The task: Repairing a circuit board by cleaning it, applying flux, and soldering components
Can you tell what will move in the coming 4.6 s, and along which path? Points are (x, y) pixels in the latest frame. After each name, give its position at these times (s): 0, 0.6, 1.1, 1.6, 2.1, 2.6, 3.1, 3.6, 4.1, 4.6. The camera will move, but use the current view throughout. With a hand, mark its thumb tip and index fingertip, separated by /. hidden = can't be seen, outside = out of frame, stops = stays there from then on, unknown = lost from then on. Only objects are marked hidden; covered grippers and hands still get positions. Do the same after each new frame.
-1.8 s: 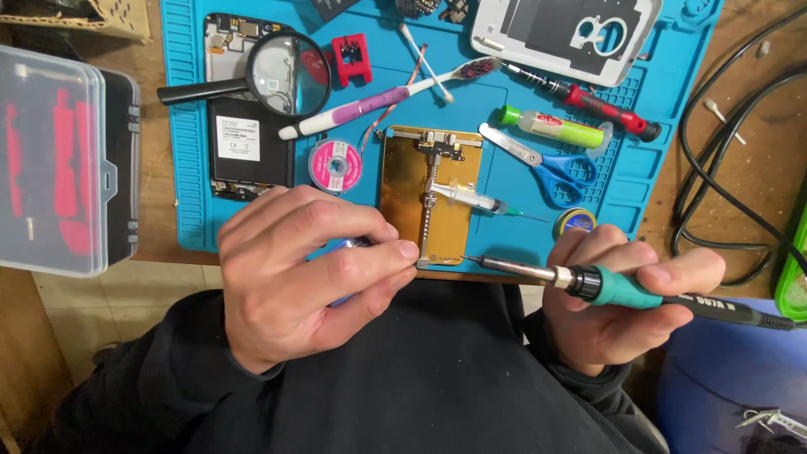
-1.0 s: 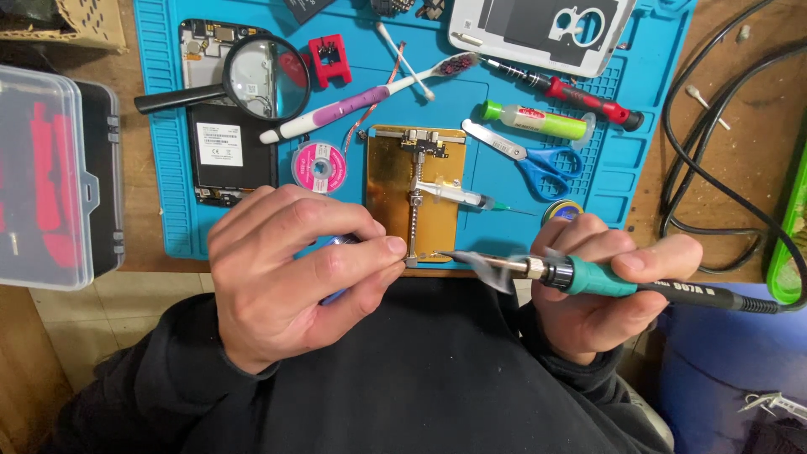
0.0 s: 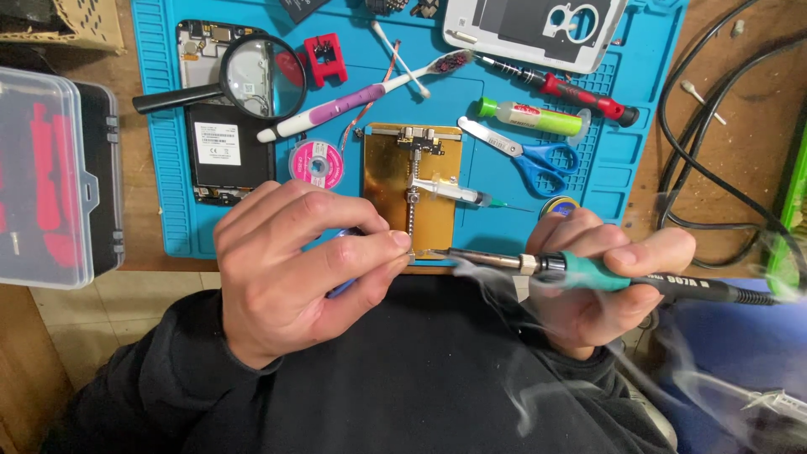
soldering iron with green grip: (590, 272) (591, 272) (585, 274) (593, 263) (554, 264) (548, 272) (565, 286) (582, 296) (583, 259) (532, 241)
blue spool of solder wire: (333, 260) (346, 263) (350, 263) (282, 283) (302, 270) (323, 258) (302, 282) (361, 254) (367, 288) (391, 274)
left hand: (403, 246)/(403, 243) (415, 248)/(407, 247) (417, 241)/(405, 245) (335, 267)/(324, 263) (368, 258)/(374, 249) (369, 248)/(372, 244) (366, 263)/(356, 262) (422, 259)/(416, 250) (446, 295)/(457, 290) (454, 281)/(481, 277)
right hand: (652, 295)/(618, 265) (651, 294)/(618, 268) (643, 297)/(615, 265) (636, 291)/(631, 261) (554, 293)/(581, 275) (533, 290)/(568, 309) (576, 313)/(604, 290) (611, 323)/(617, 294) (626, 338)/(599, 291) (481, 283)/(543, 275)

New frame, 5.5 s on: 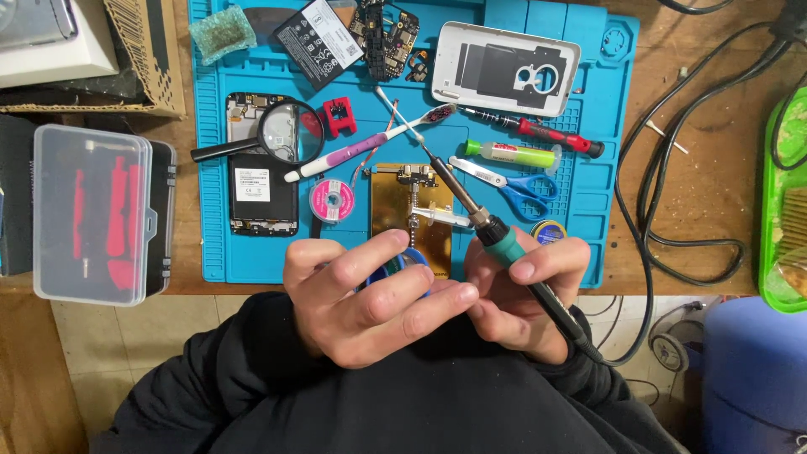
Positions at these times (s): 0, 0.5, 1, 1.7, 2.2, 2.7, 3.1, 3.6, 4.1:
soldering iron with green grip: (507, 250) (499, 261) (505, 253) (498, 254) (537, 279) (569, 304) (560, 301) (553, 299) (551, 295)
blue spool of solder wire: (397, 275) (390, 280) (387, 270) (388, 276) (328, 293) (339, 288) (340, 277) (343, 270) (341, 266)
left hand: (461, 276)/(469, 280) (465, 282)/(469, 292) (437, 282)/(451, 275) (422, 267)/(431, 284) (392, 280)/(384, 270) (403, 290)/(396, 274) (408, 270)/(400, 258) (401, 252)/(398, 248) (396, 241)/(397, 244)
right hand: (473, 305)/(527, 280) (472, 316)/(517, 287) (469, 306)/(525, 281) (460, 296)/(515, 281) (586, 308)/(556, 300) (600, 322)/(590, 303) (588, 323)/(580, 303) (580, 319)/(574, 299) (578, 320)/(572, 299)

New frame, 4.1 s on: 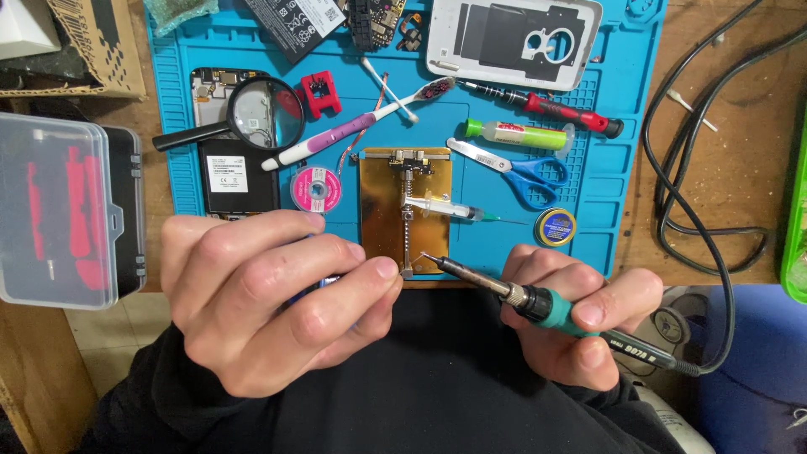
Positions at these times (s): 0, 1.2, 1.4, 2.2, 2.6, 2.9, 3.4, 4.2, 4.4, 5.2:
soldering iron with green grip: (561, 313) (539, 311) (535, 314) (536, 316) (573, 309) (567, 295) (590, 320) (731, 314) (715, 317) (638, 317)
blue spool of solder wire: (318, 290) (330, 282) (330, 281) (334, 279) (315, 277) (324, 267) (343, 274) (329, 263) stops
left hand: (382, 258)/(384, 261) (390, 251)/(390, 248) (393, 253)/(389, 245) (395, 259)/(391, 242) (366, 250)/(351, 260) (345, 246)/(343, 266) (389, 258)/(375, 215) (384, 318)/(345, 309) (420, 365)/(379, 346) (284, 328)/(235, 330)
right hand: (592, 344)/(586, 317) (565, 348)/(568, 326) (558, 348)/(557, 331) (559, 352)/(561, 334) (616, 353)/(603, 323) (576, 322)/(599, 300) (592, 350)/(613, 332) (731, 353)/(755, 327) (719, 345)/(747, 328) (626, 340)/(665, 330)

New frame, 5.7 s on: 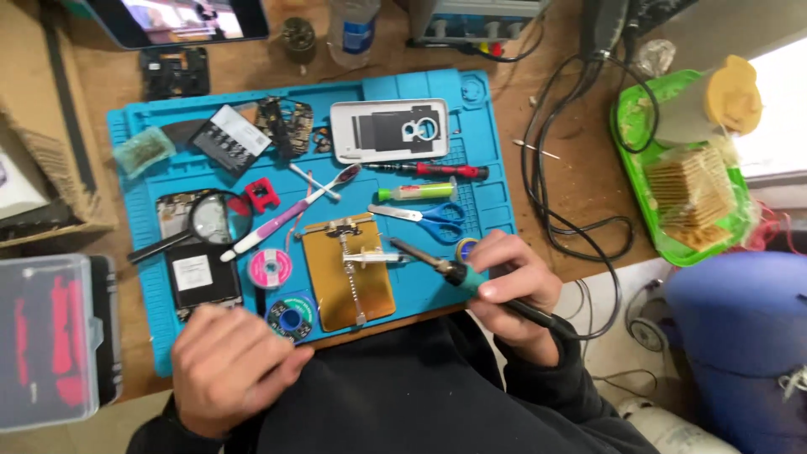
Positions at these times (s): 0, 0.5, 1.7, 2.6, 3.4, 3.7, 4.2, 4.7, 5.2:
soldering iron with green grip: (474, 282) (494, 275) (429, 276) (412, 302) (401, 305) (394, 305) (406, 295) (384, 293) (383, 282)
round tin of brass wool: (299, 38) (299, 38) (285, 288) (302, 301) (296, 303) (296, 298) (290, 295) (305, 297) (302, 287)
left hand: (312, 350)/(278, 361) (252, 83)/(224, 22) (296, 312)/(251, 278) (314, 307)/(292, 273) (292, 329)/(302, 273) (292, 319)/(298, 267) (300, 317)/(277, 274) (318, 313)/(299, 275) (304, 316)/(303, 259)
right hand: (477, 299)/(485, 295) (503, 300)/(507, 281) (434, 304)/(452, 274) (428, 328)/(429, 297) (408, 324)/(414, 296) (410, 321)/(410, 309) (418, 315)/(432, 281) (385, 317)/(399, 284) (388, 303)/(397, 280)

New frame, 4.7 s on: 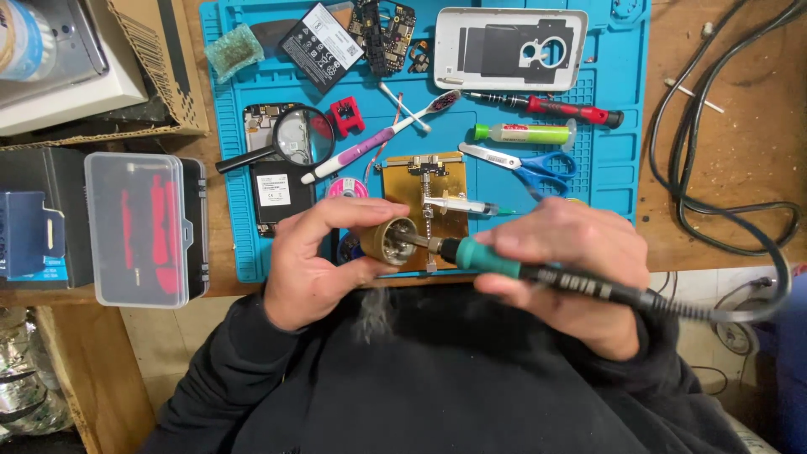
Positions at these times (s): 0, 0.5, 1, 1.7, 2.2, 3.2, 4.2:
soldering iron with green grip: (482, 257) (482, 243) (491, 245) (495, 254) (495, 263) (591, 246) (517, 268)
round tin of brass wool: (388, 241) (384, 236) (386, 254) (383, 249) (376, 258) (362, 240) (406, 244)
left hand: (399, 260)/(386, 216) (388, 264)/(392, 201) (388, 275)/(407, 217) (390, 278)/(405, 212) (359, 273)/(412, 218) (345, 260)/(376, 198) (415, 268)/(403, 225)
right hand: (478, 284)/(501, 250) (483, 268)/(500, 244) (497, 271)/(512, 245) (505, 285)/(525, 253) (510, 290)/(528, 265) (625, 266)/(632, 227) (526, 299)/(546, 271)

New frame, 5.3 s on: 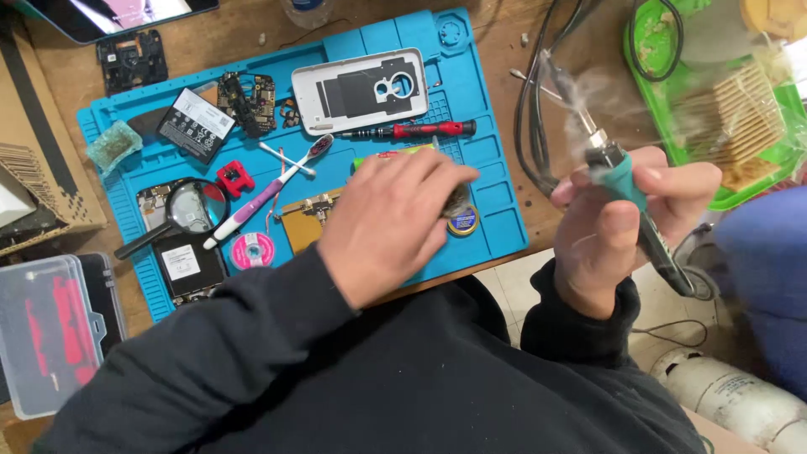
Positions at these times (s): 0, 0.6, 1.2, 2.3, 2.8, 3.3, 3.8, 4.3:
soldering iron with green grip: (620, 180) (597, 197) (513, 236) (453, 249) (381, 279) (389, 261) (398, 266) (411, 300)
round tin of brass wool: (456, 199) (492, 174) (467, 179) stops
green cleaning sponge: (113, 146) (113, 146) (113, 146) (126, 194) (237, 214) (291, 208) (294, 214) (190, 209)
left hand: (439, 219)/(468, 177) (489, 199)/(496, 152) (364, 386)/(364, 385) (91, 191)/(102, 184) (204, 220)/(177, 202) (248, 220)/(252, 196) (242, 244)/(256, 207) (171, 218)/(102, 197)
right hand: (622, 205)/(642, 185) (608, 212)/(622, 199) (537, 245)/(538, 222) (477, 266)/(479, 236) (399, 295)/(405, 272) (406, 282)/(406, 259) (411, 288)/(405, 270) (424, 326)/(423, 308)

